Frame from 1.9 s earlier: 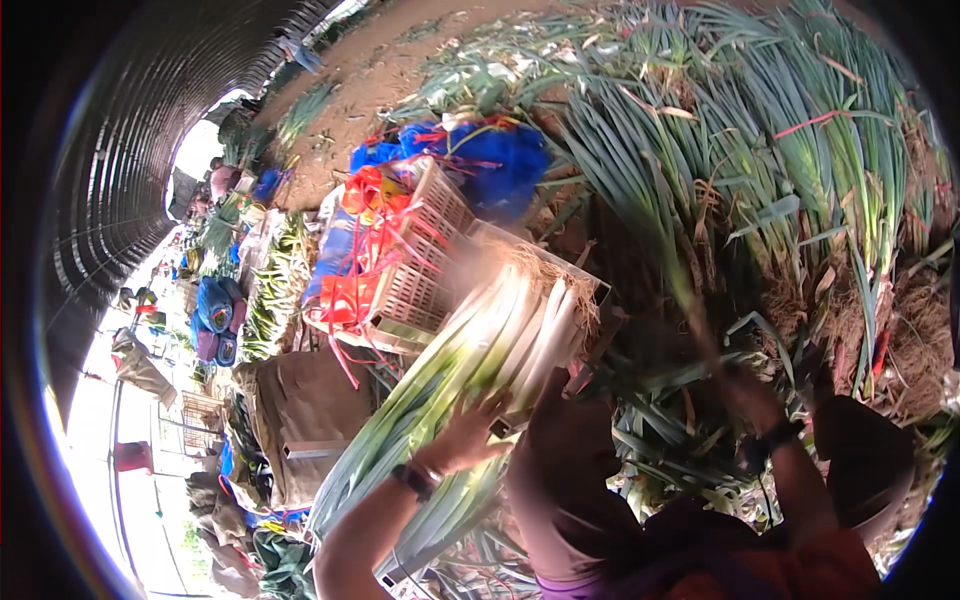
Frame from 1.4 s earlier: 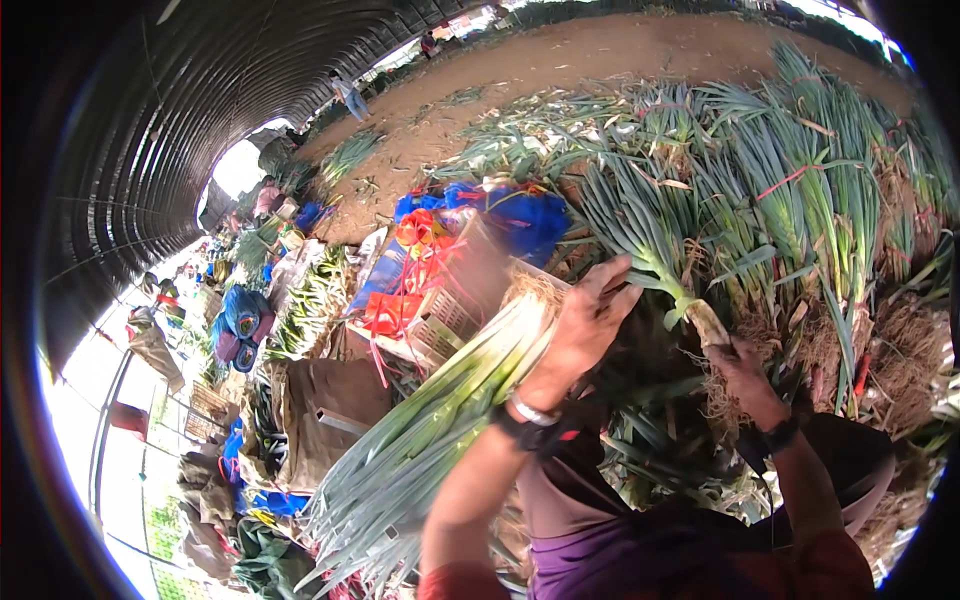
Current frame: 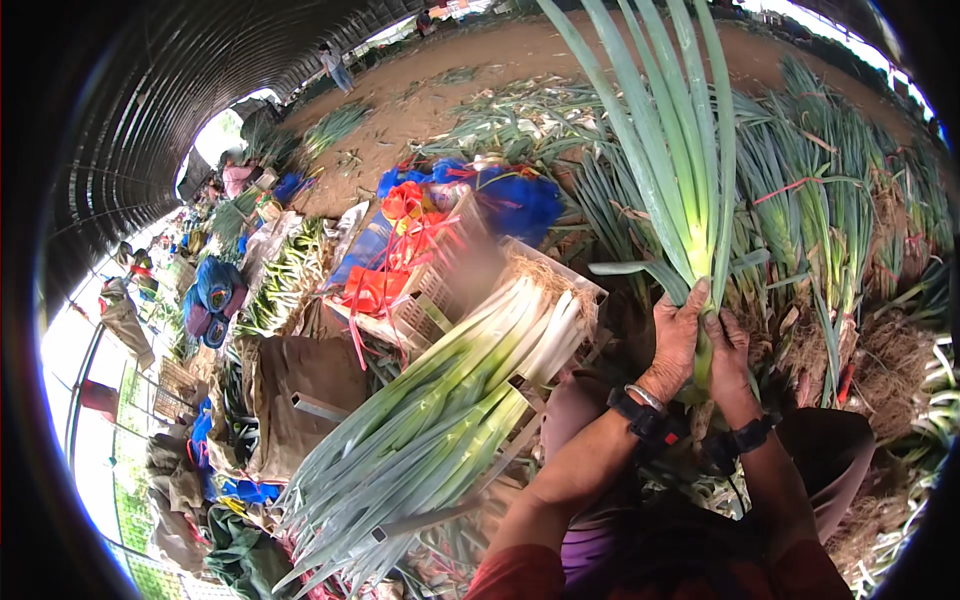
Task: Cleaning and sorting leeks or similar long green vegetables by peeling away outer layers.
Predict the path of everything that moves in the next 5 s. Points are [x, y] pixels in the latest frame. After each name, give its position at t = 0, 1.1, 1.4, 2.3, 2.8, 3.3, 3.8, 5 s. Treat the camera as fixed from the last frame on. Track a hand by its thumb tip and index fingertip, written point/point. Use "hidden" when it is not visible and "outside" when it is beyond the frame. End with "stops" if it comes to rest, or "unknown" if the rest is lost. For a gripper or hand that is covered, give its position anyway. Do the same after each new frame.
long leek with roots: [702, 270] [674, 243] [676, 235] [598, 268] [595, 271] [591, 267] [598, 281] [544, 297]
left hand: [703, 290]/[707, 280] [664, 282]/[667, 286] [662, 267]/[655, 250] [567, 236]/[587, 226] [555, 242]/[590, 230] [558, 238]/[605, 224] [547, 244]/[619, 220] [456, 275]/[514, 255]
right hand: [711, 317]/[704, 311] [682, 386]/[699, 353] [692, 379]/[715, 359] [688, 366]/[694, 350] [677, 371]/[688, 360] [702, 366]/[708, 357] [681, 359]/[671, 350] [690, 367]/[692, 345]

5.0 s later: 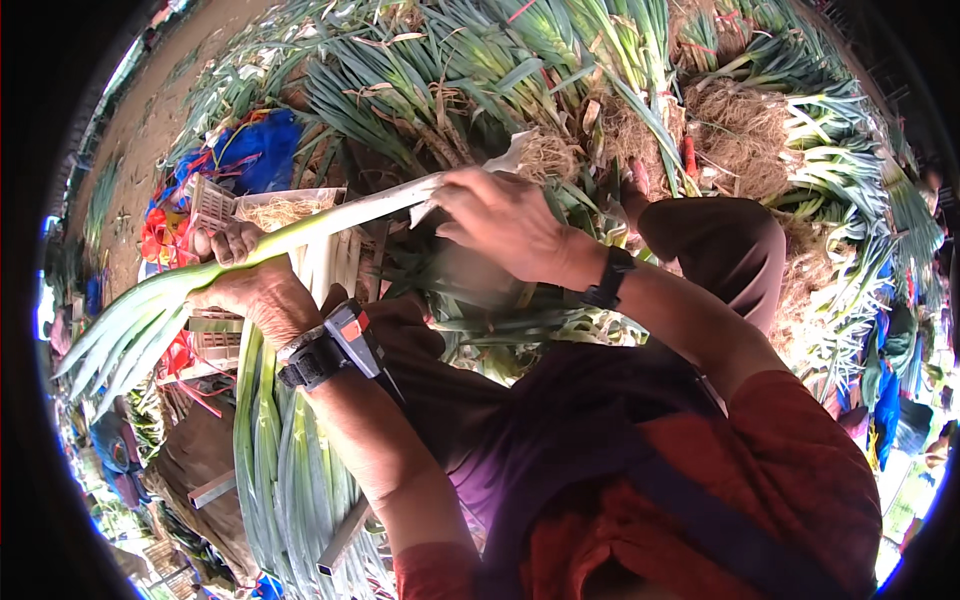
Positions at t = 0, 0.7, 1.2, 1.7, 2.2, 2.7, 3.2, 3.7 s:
long leek with roots: [267, 247] [267, 259] [245, 204] [299, 146] [270, 199] [303, 196] stops
left hand: [182, 293]/[207, 234] [168, 310]/[194, 247] [217, 201]/[262, 182] [311, 131]/[311, 135] [249, 163]/[257, 173] [254, 145]/[261, 144] [265, 137]/[272, 136] [262, 142]/[275, 133]
right hand: [462, 222]/[448, 197] [561, 243]/[558, 225] [526, 337]/[507, 321] [512, 318]/[515, 303] [497, 244]/[486, 238] [495, 289]/[477, 270] [491, 286]/[491, 271] [496, 274]/[471, 265]

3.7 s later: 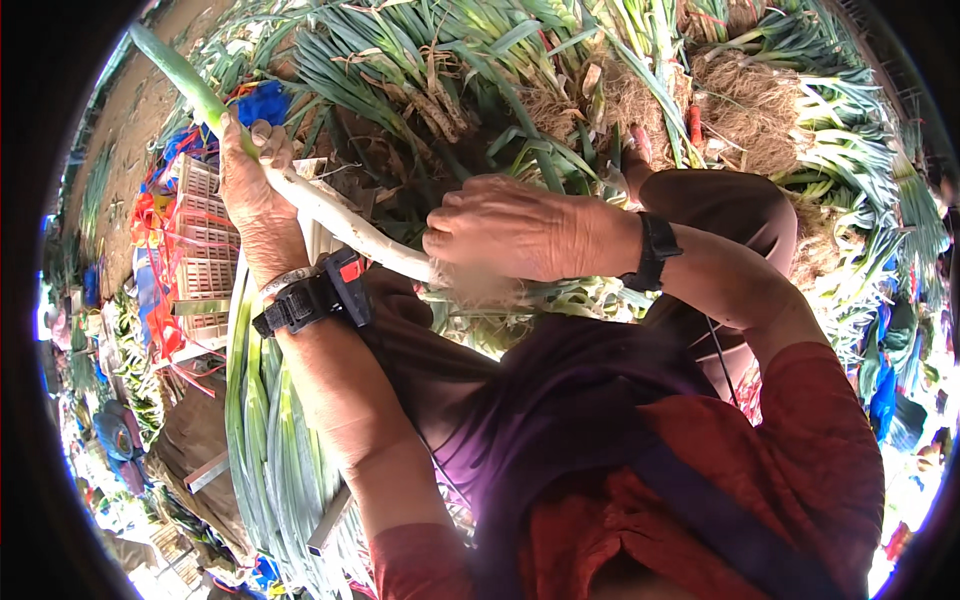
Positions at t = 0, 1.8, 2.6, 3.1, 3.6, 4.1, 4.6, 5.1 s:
long leek with roots: [273, 169] [248, 175] [230, 176] [245, 170] [258, 178] [224, 191] [248, 147] [249, 136]
left hand: [226, 122]/[241, 110] [184, 176]/[189, 164] [172, 173]/[188, 159] [196, 152]/[198, 143] [177, 167]/[200, 120] [140, 215]/[152, 152] [195, 178]/[213, 116] [192, 149]/[243, 71]
right hand: [476, 248]/[449, 238] [483, 235]/[471, 219] [532, 162]/[521, 149] [438, 197]/[433, 181] [403, 142]/[394, 150] [554, 219]/[550, 218] [323, 120]/[331, 126] [487, 158]/[492, 154]

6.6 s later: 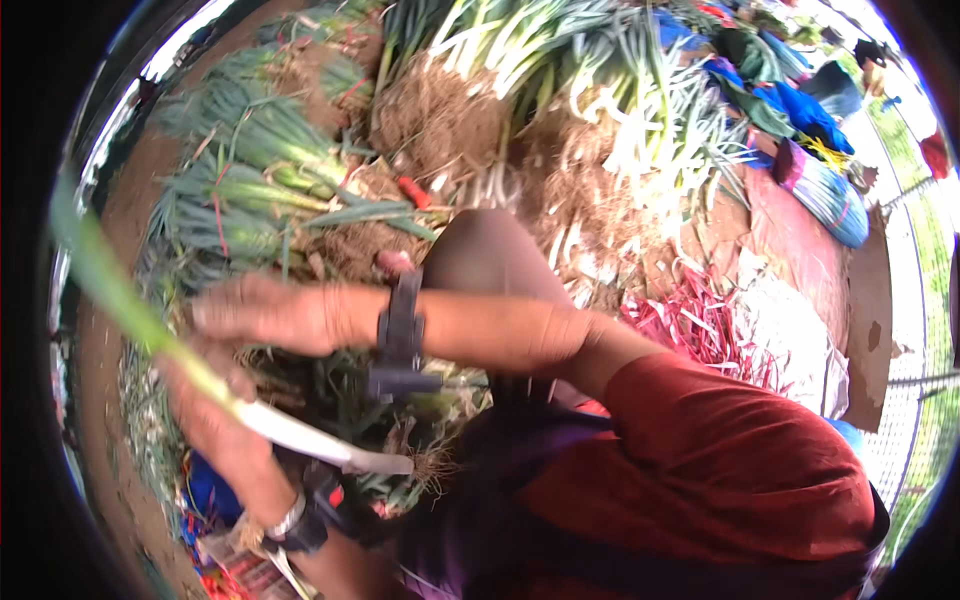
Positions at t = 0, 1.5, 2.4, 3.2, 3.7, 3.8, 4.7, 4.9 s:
long leek with roots: [202, 375] [341, 257] [352, 225] [335, 256] [337, 258] [337, 256] [353, 242] [347, 244]
left hand: [175, 362]/[198, 346] [360, 425]/[344, 414] [273, 483]/[275, 476] [315, 427]/[293, 421] [318, 429]/[294, 421] [317, 430]/[295, 424] [272, 481]/[269, 491] [236, 504]/[229, 497]
right hand: [204, 323]/[214, 343] [340, 129]/[340, 152] [363, 123]/[358, 141] [361, 140]/[360, 155] [360, 149]/[363, 165] [360, 148]/[363, 164] [361, 155]/[362, 169] [354, 151]/[355, 167]

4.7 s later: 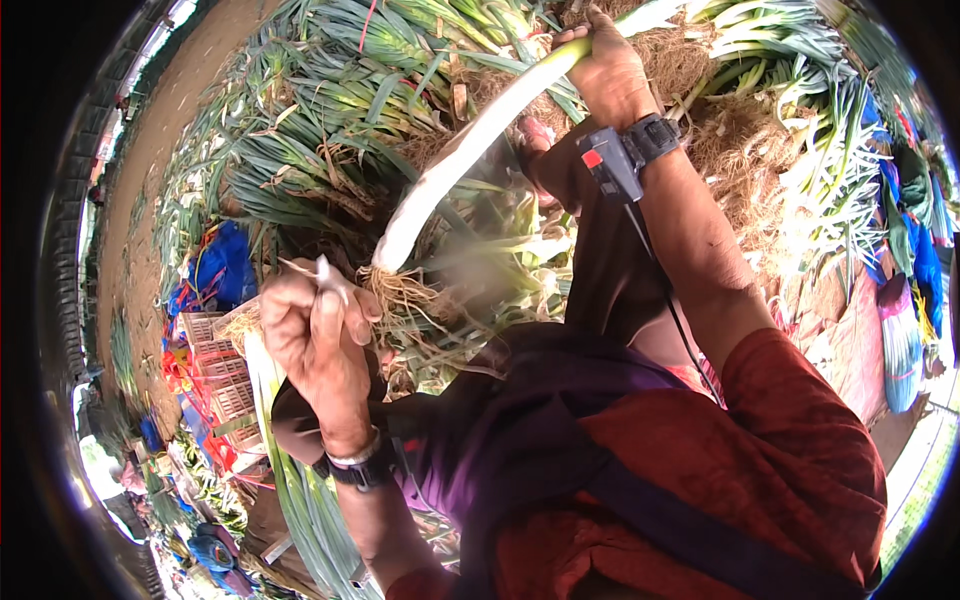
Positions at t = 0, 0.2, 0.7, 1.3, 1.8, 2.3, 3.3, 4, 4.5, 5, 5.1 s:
long leek with roots: [533, 82] [530, 79] [539, 84] [529, 85] [518, 71] [512, 73] [423, 109] [323, 109] [218, 284] [186, 412] [189, 428]
left hand: [321, 286]/[308, 297] [246, 298]/[242, 287] [389, 279]/[376, 250] [359, 268]/[360, 253] [315, 243]/[308, 228] [420, 207]/[402, 190] [397, 241]/[374, 205] [397, 289]/[381, 251] [149, 290]/[195, 244] [137, 454]/[143, 414] [147, 478]/[150, 436]
right hand: [589, 10]/[584, 22] [590, 2]/[584, 15] outside/[598, 7] outside outside/[588, 2] outside/[560, 12] outside/[442, 15] [238, 15]/[250, 30] [121, 241]/[155, 230] [445, 321]/[443, 308] [486, 272]/[480, 260]

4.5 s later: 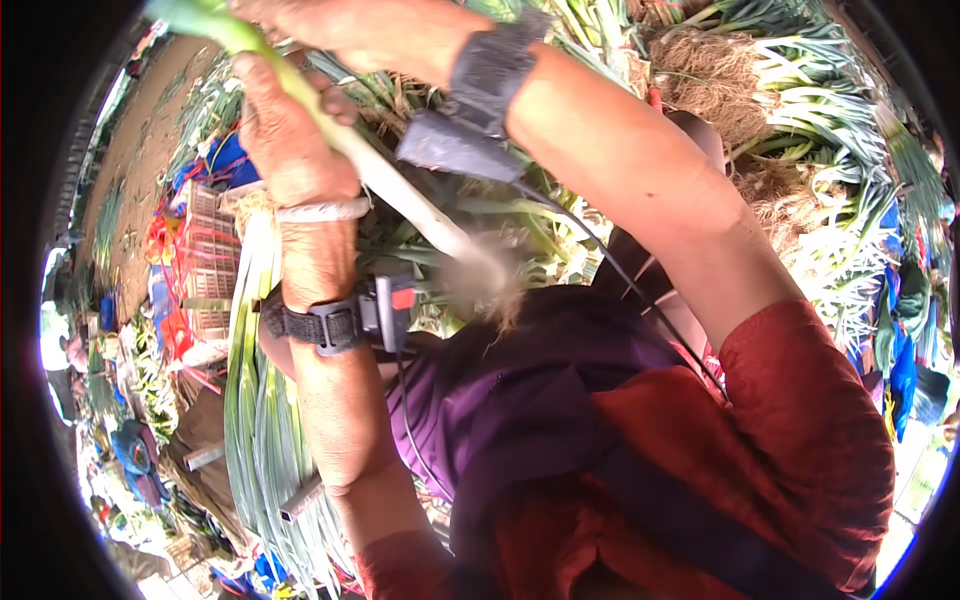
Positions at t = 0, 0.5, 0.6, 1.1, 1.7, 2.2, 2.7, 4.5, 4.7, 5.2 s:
long leek with roots: [307, 99] [179, 241] [171, 263] [178, 273] [227, 274] [228, 268] [217, 242] hidden hidden hidden
left hand: [240, 61]/[302, 56] [100, 265]/[130, 222] [98, 303]/[124, 254] [100, 338]/[116, 267] [143, 320]/[159, 269] [126, 297]/[156, 247] [125, 277]/[160, 214] [501, 118]/[500, 122] [345, 88]/[352, 99] [265, 145]/[283, 160]
right hand: outside/[272, 22] [496, 242]/[496, 231] [539, 218]/[537, 206] [382, 206]/[367, 187] [404, 270]/[413, 230] [401, 281]/[404, 247] [408, 270]/[397, 223] [900, 301]/[902, 294] [725, 124]/[720, 114] [434, 126]/[439, 127]

